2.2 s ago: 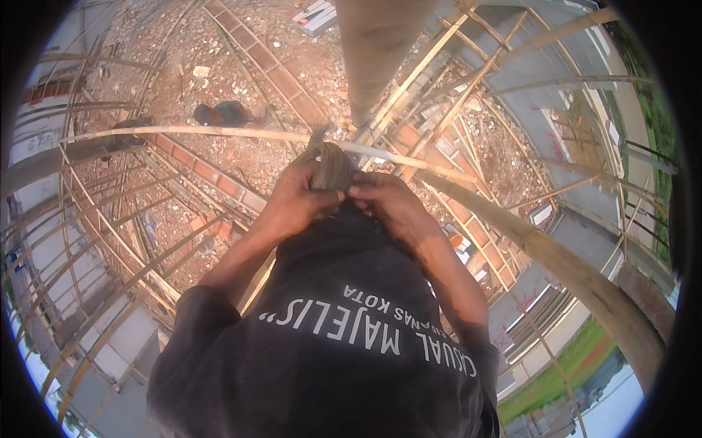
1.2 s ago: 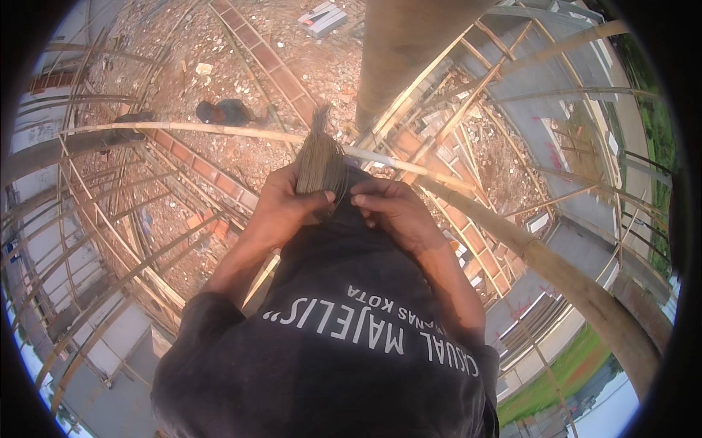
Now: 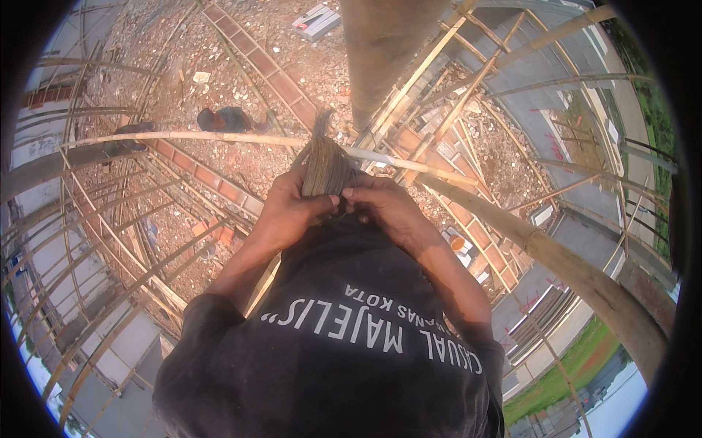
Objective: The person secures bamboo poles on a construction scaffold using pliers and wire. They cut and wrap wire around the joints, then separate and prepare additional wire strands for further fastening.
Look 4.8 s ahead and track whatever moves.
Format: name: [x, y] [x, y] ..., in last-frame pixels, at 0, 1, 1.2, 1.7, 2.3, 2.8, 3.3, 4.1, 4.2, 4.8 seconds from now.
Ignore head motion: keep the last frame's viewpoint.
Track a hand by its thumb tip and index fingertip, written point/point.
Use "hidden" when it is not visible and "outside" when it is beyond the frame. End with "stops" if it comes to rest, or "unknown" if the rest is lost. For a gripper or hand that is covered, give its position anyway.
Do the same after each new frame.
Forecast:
looped bundle of tie wire: [326, 170] [338, 165] [343, 166] [349, 170] [346, 171] [354, 170] [357, 210] [319, 172] [311, 167] [259, 170]
left hand: [336, 199]/[337, 186] [352, 185]/[354, 179] [352, 185]/[352, 181] [366, 202]/[362, 187] [358, 204]/[350, 194] [367, 202]/[351, 190] [302, 152]/[318, 162] [285, 73]/[291, 71] [265, 65]/[272, 56] [165, 41]/[237, 15]
right hand: [347, 191]/[346, 196] [366, 179]/[352, 188] [366, 184]/[353, 194] [382, 176]/[373, 187] [386, 177]/[379, 192] [378, 172]/[382, 187] [372, 173]/[377, 188] [354, 191]/[364, 216] [356, 193]/[365, 206] [229, 144]/outside

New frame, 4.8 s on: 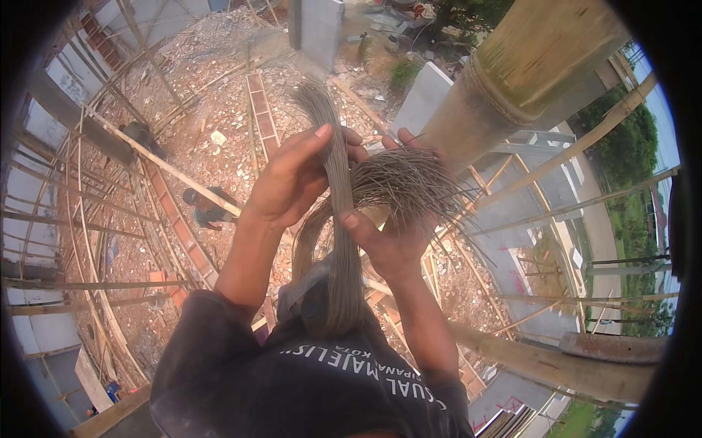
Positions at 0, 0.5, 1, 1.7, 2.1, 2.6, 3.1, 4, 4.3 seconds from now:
looped bundle of tie wire: [342, 230] [354, 238] [365, 251] [349, 238] [378, 256] [382, 260] [364, 232] [345, 240] [349, 238]
left hand: [321, 126]/[355, 136] [355, 67]/[373, 97] [419, 93]/[403, 126] [360, 88]/[363, 104] [393, 145]/[422, 148] [398, 192]/[405, 146] [359, 239]/[363, 223] [367, 252]/[367, 242] [364, 238]/[365, 231]
right hand: [338, 208]/[424, 141] [342, 247]/[452, 183] [417, 276]/[492, 182] [442, 290]/[471, 214] [452, 121]/[403, 155] [355, 114]/[354, 132] [285, 87]/[299, 113] [298, 88]/[317, 83] [286, 56]/[303, 82]

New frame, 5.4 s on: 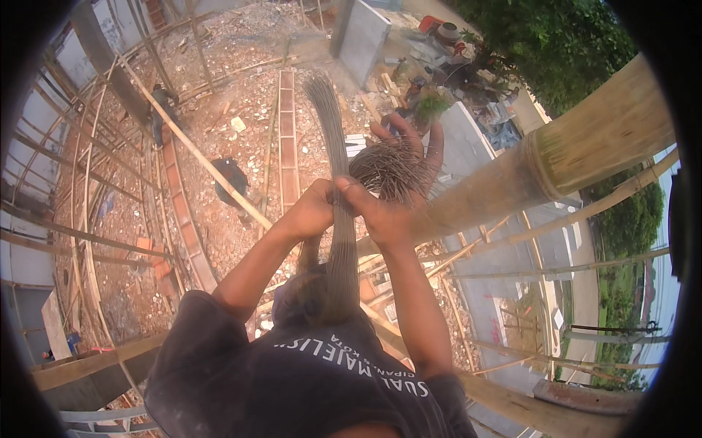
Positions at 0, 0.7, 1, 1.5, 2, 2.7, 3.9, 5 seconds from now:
looped bundle of tie wire: [343, 224] [336, 218] [343, 222] [358, 220] [361, 226] [363, 213] [316, 252] [324, 286]
left hand: [355, 206]/[360, 200] [367, 209]/[366, 180] [370, 200]/[374, 174] [383, 222]/[389, 188] [396, 221]/[398, 192] [385, 213]/[375, 223] [300, 206]/[304, 209] [309, 270]/[302, 263]
right hand: [335, 188]/[435, 124] [363, 225]/[442, 143] [337, 187]/[388, 134] [360, 167]/[414, 139] [377, 162]/[405, 168] [384, 101]/[399, 117] [348, 282]/[340, 280] [351, 293]/[340, 300]

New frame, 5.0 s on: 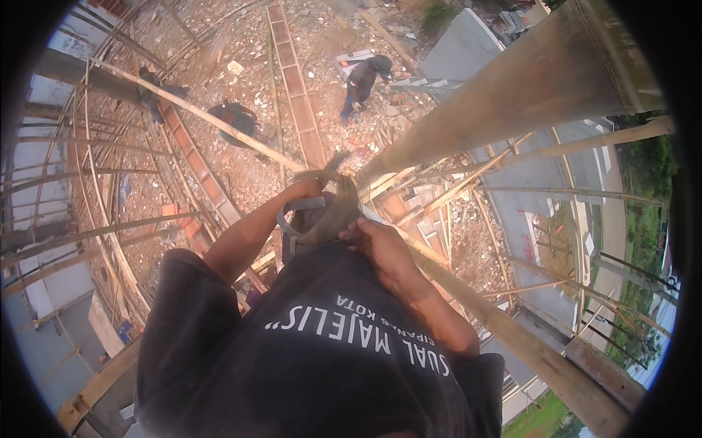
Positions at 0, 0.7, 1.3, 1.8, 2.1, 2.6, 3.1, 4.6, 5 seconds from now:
looped bundle of tie wire: [338, 210] [341, 202] [337, 200] [337, 205] [342, 206] [348, 195] [375, 195] [376, 190] [368, 193]
thin length of tie wire strands: hidden hidden [384, 229] [400, 236] [436, 257] [495, 265] [526, 251] [500, 306] [479, 294]
left hand: [323, 193]/[315, 188] [323, 185]/[315, 183] [331, 183]/[319, 179] [335, 190]/[328, 180] [337, 188]/[334, 177] [344, 168]/[341, 157] [364, 248]/[371, 237] [375, 246]/[371, 240] [368, 240]/[358, 215]
right hand: [361, 218]/[350, 228] [373, 190]/[364, 198] [384, 195]/[382, 205] [413, 201]/[403, 208] [450, 244]/[436, 258] [491, 272]/[469, 256] [522, 256]/[497, 249] [589, 319]/[554, 343] [598, 315]/[567, 335]

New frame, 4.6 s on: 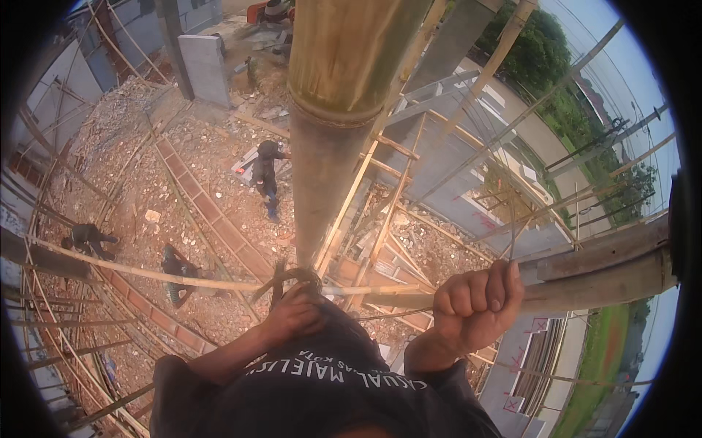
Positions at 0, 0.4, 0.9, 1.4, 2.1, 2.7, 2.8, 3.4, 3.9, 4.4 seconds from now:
looped bundle of tie wire: [298, 280] [289, 287] [290, 286] [291, 289] [292, 289] [289, 287] [287, 284] [288, 310] [294, 300] [294, 300]
thin length of tie wire strands: [422, 312] [420, 308] [409, 312] [426, 316] [461, 335] hidden hidden hidden [448, 307] [417, 288]
left hand: [324, 322]/[318, 320] [313, 322]/[296, 308] [314, 305]/[301, 308] [321, 317]/[306, 320] [322, 320]/[307, 322] [306, 307]/[295, 309] [304, 303]/[295, 304] [269, 277]/[269, 281] [297, 275]/[300, 279] [420, 253]/[428, 251]
right hand: [515, 261]/[495, 303] [528, 247]/[511, 285] [518, 255]/[497, 293] [532, 250]/[527, 291] [589, 267]/[585, 297] [593, 333]/[584, 348] [591, 349]/[582, 359] [597, 387]/[591, 384] [442, 317]/[439, 335] [410, 315]/[398, 332]

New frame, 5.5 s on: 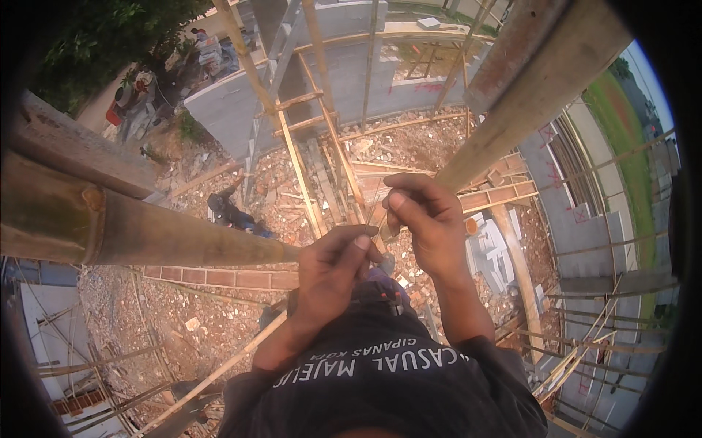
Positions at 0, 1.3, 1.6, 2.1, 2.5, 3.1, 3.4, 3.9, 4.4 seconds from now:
thin length of tie wire strands: [382, 222] [375, 228] [378, 229] [372, 229] [370, 222] [365, 217] [377, 211] [437, 203] [437, 196]
left hand: [362, 238]/[371, 230] [359, 237]/[372, 232] [361, 234]/[373, 233] [360, 230]/[372, 228] [361, 229]/[370, 222] [354, 219]/[364, 211] [367, 195]/[372, 190] [401, 209]/[406, 205] [388, 213]/[392, 211]
right hand: [395, 197]/[386, 179] [382, 211]/[382, 185] [384, 213]/[382, 191] [381, 213]/[373, 185] [382, 213]/[371, 188] [377, 213]/[369, 195] [386, 219]/[375, 221] [475, 193]/[461, 196] [483, 174]/[470, 178]

